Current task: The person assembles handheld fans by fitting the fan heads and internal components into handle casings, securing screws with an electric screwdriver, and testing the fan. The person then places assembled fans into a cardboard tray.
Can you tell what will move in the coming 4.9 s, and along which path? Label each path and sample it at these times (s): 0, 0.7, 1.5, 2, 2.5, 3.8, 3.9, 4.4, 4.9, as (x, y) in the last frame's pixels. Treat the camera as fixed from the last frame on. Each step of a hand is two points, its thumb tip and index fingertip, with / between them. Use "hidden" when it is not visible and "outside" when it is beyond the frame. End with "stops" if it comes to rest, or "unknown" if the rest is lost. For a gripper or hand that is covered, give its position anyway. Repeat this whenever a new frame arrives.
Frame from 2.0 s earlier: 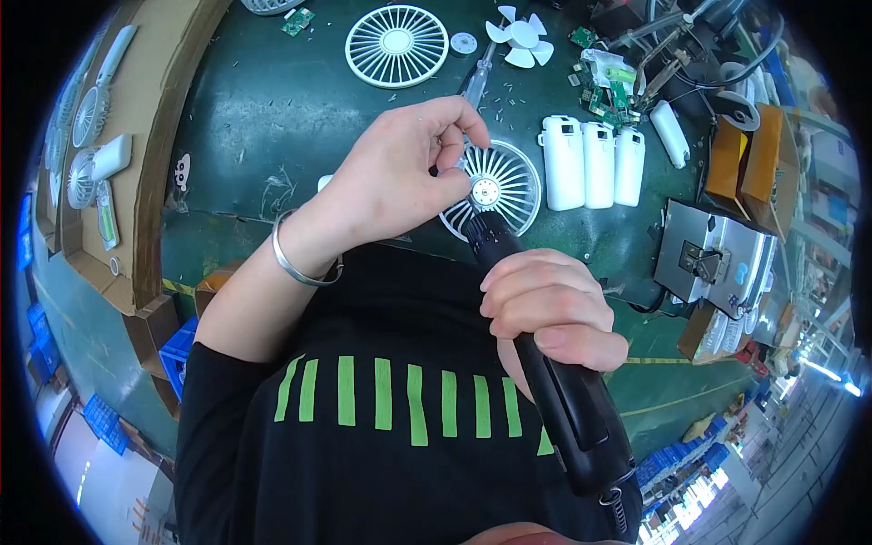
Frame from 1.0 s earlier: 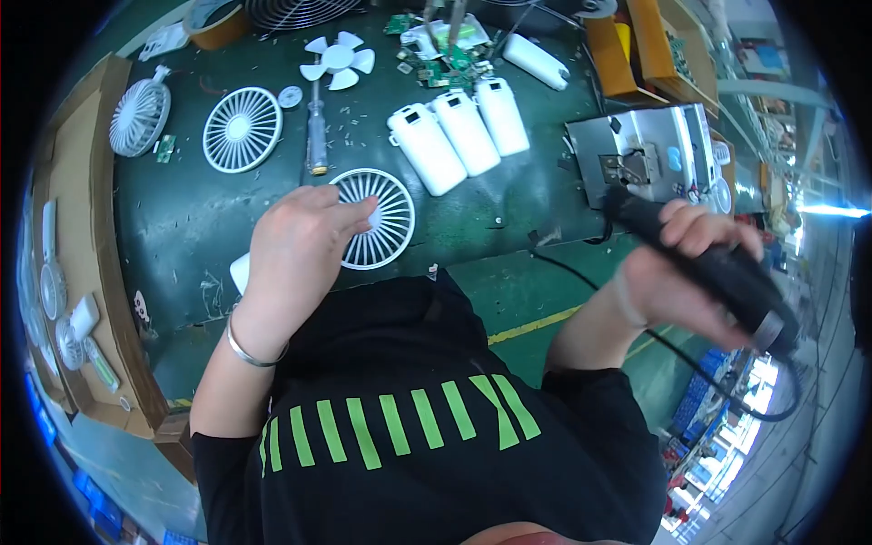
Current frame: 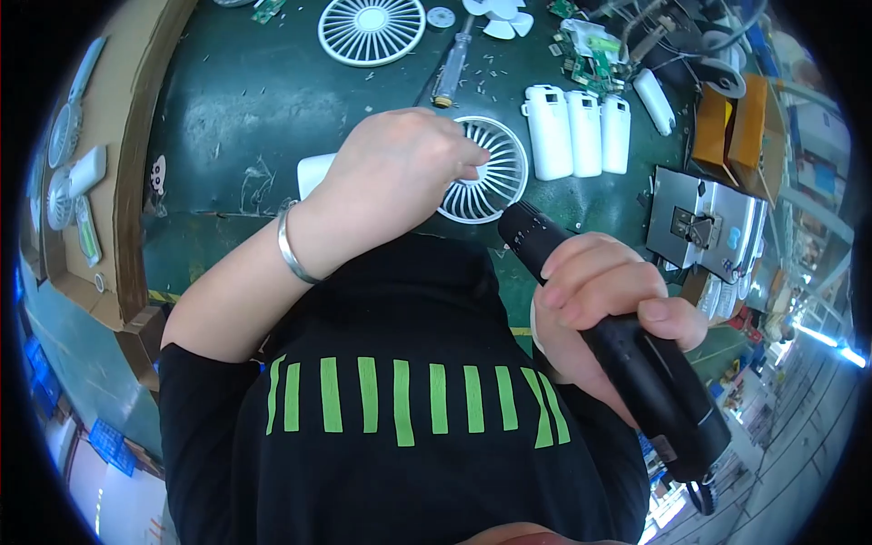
black electric screwdriver: (613, 341) (584, 322) (651, 311) (665, 310) (678, 330) (669, 321) (669, 321) (659, 202) (637, 151)
left hand: (464, 172)/(477, 157) (465, 173)/(472, 164) (430, 72)/(481, 87) (460, 113)/(507, 129) (484, 196)/(492, 176) (458, 203)/(471, 181) (458, 204)/(473, 182) (453, 222)/(464, 163) (455, 223)/(466, 166)
right hand: (648, 449)/(668, 315) (612, 441)/(616, 287) (715, 424)/(732, 298) (730, 452)/(766, 319) (747, 453)/(778, 356) (735, 474)/(773, 308) (735, 473)/(772, 302) (745, 378)/(700, 98) (742, 317)/(619, 57)

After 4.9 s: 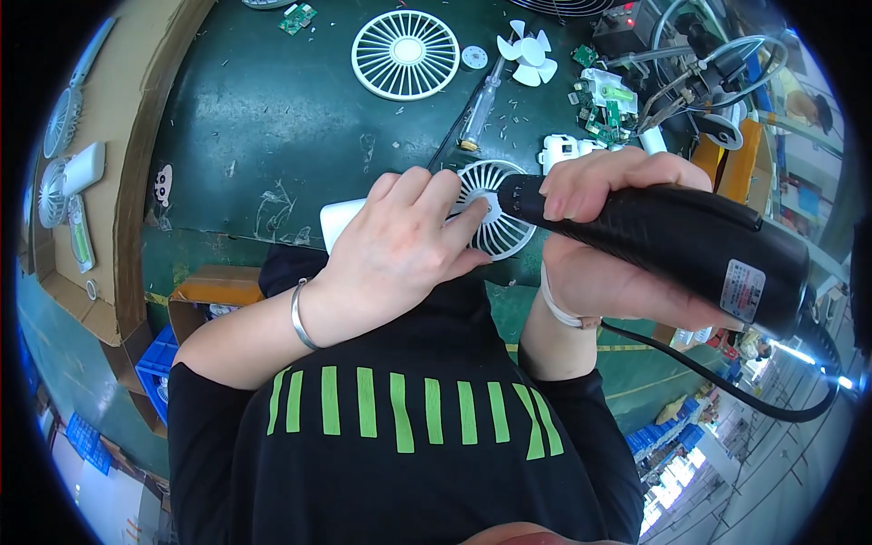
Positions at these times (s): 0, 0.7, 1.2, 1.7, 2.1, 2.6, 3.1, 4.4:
black electric screwdriver: (654, 238) (707, 314) (633, 264) stops
white handheld fan: (461, 211) (463, 212) (431, 191) (334, 144) (350, 156) (328, 181) (314, 185) (400, 200)
white fan blade: (527, 52) (527, 52) (527, 52) (524, 41) (381, 75) (327, 126) (309, 121) hidden
round white fan grille: (405, 53) (405, 53) (405, 53) (405, 53) (405, 53) (405, 53) (405, 53) (452, 135)
left hand: (468, 261)/(484, 210) (460, 254)/(487, 198) (442, 251)/(428, 175) (368, 185)/(345, 112) (380, 201)/(347, 97) (334, 137)/(329, 108) (313, 160)/(305, 106) (424, 245)/(404, 151)
right hand: (717, 365)/(656, 156) (720, 412)/(750, 299) (631, 275)/(611, 252) (512, 62)/(529, 46) (422, 105)/(424, 55) (374, 148)/(406, 67) (326, 130)/(337, 96) (434, 214)/(465, 103)

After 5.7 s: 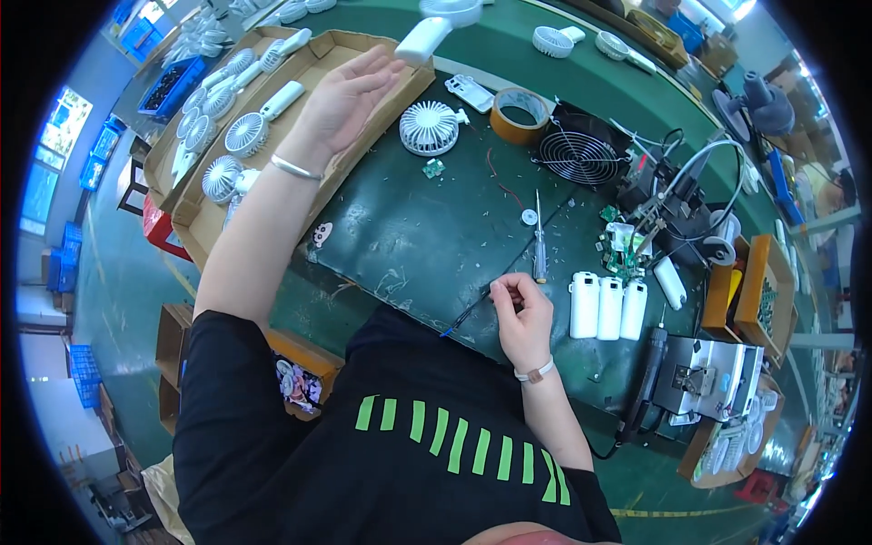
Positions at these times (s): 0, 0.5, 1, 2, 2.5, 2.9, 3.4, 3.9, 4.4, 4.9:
black electric screwdriver: (647, 379) (647, 379) (647, 379) (647, 379) (647, 379) (647, 379) (677, 431) (645, 341) (597, 321) (586, 332)
white handheld fan: (234, 180) (241, 180) (298, 160) (518, 270) (506, 266) (526, 259) (497, 271) (507, 286) (518, 297) (512, 297)
left hand: (392, 83)/(399, 71) (271, 174)/(254, 172) (313, 200)/(307, 168) (451, 275)/(511, 285) (435, 290)/(502, 295) (504, 308)/(516, 268) (501, 323)/(513, 285) (510, 329)/(526, 320) (524, 332)/(531, 331) (523, 333)/(527, 327)
right hand: (494, 286)/(498, 288) (496, 286)/(498, 289) (496, 290)/(500, 291) (581, 370)/(572, 372) (637, 387)/(614, 384) (651, 437)/(635, 405) (727, 514)/(732, 464) (687, 407)/(635, 338) (607, 400)/(633, 369) (623, 406)/(623, 369)

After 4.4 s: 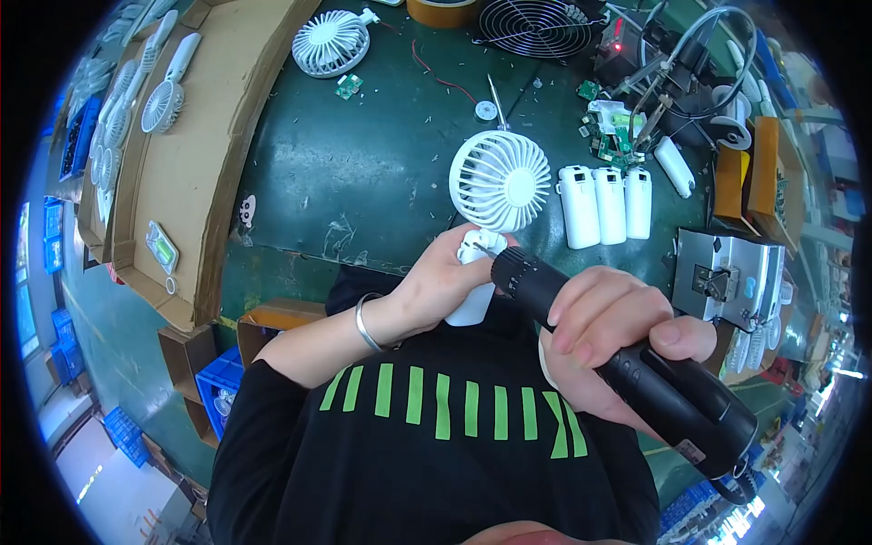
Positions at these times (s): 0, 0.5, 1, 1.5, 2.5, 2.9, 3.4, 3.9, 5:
black electric screwdriver: (624, 357) (595, 350) (643, 363) (666, 361) (663, 266) stops
white handheld fan: (488, 221) (483, 221) (477, 218) (468, 222) (490, 210) (451, 207) (448, 215) (456, 218) (489, 221)
white handle cover: hidden hidden hidden hidden (520, 272) (474, 249) (466, 261) (472, 257) hidden
left hand: (507, 258)/(516, 252) (507, 259)/(511, 247) (509, 264)/(515, 243) (503, 269)/(508, 245) (497, 239)/(501, 195) (463, 226)/(471, 209) (469, 237)/(471, 213) (474, 239)/(477, 213) (471, 246)/(498, 255)
right hand: (632, 392)/(668, 342) (656, 397)/(652, 336) (675, 406)/(693, 361) (673, 449)/(673, 350) (590, 276)/(586, 263) (463, 261)/(492, 231) (457, 268)/(487, 247) (461, 273)/(489, 243) (527, 200)/(521, 178)

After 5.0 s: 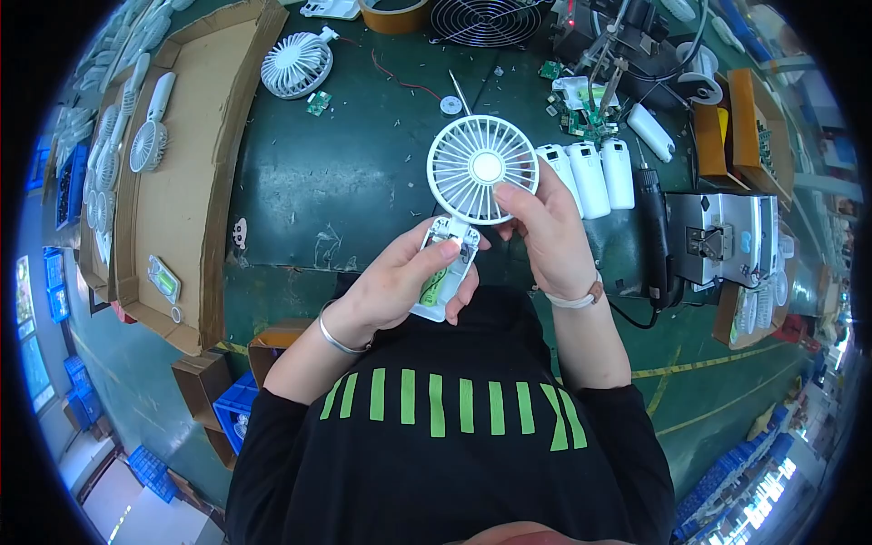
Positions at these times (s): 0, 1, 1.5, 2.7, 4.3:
white handheld fan: (467, 211) (490, 212) (496, 208) (408, 180) (398, 182)
left hand: (452, 238)/(482, 244) (429, 202)/(467, 223) (443, 215)/(469, 221) (427, 208)/(447, 174) (424, 203)/(437, 166)
right hand: (500, 185)/(495, 166) (526, 229)/(556, 169) (543, 211)/(553, 161) (485, 210)/(490, 187) (440, 230)/(472, 202)

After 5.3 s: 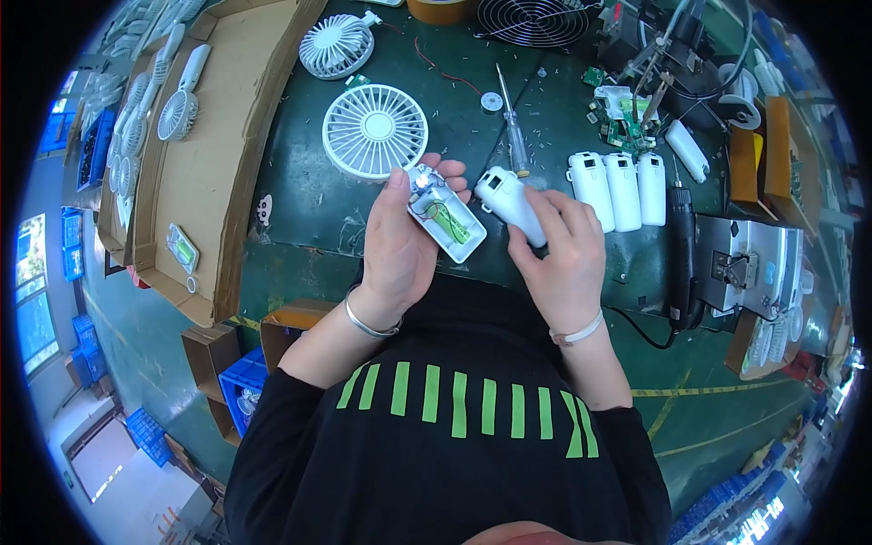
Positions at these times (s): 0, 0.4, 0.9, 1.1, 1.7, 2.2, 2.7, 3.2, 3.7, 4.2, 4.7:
black electric screwdriver: (681, 253) (681, 253) (681, 253) (681, 253) (727, 298) (712, 288) (697, 369) (696, 380) (662, 410) (647, 416) (630, 417)
white handheld fan: (402, 166) (418, 166) (436, 174) (469, 189) (451, 199) (485, 212) (498, 210) (500, 209) (500, 217) (507, 217) (518, 223)
white handle cover: (511, 204) (460, 216) (468, 234) (483, 256) hidden hidden hidden hidden hidden hidden hidden
left hand: (392, 170)/(436, 157) (453, 184)/(453, 160) (469, 210)/(468, 170) (491, 230)/(500, 186) (497, 257)/(496, 193) (522, 264)/(530, 237) (533, 259)/(539, 241) (531, 260)/(538, 239) (527, 273)/(531, 247) (536, 265)/(538, 249) (531, 270)/(541, 259)
right hand: (523, 234)/(531, 197) (472, 245)/(478, 200) (641, 267)/(612, 266) (694, 299)/(669, 291) (755, 380)/(759, 332) (768, 331)/(670, 203) (702, 418)/(702, 339) (688, 465)/(691, 357) (601, 424)/(634, 408) (607, 434)/(642, 419) (607, 428)/(633, 412)

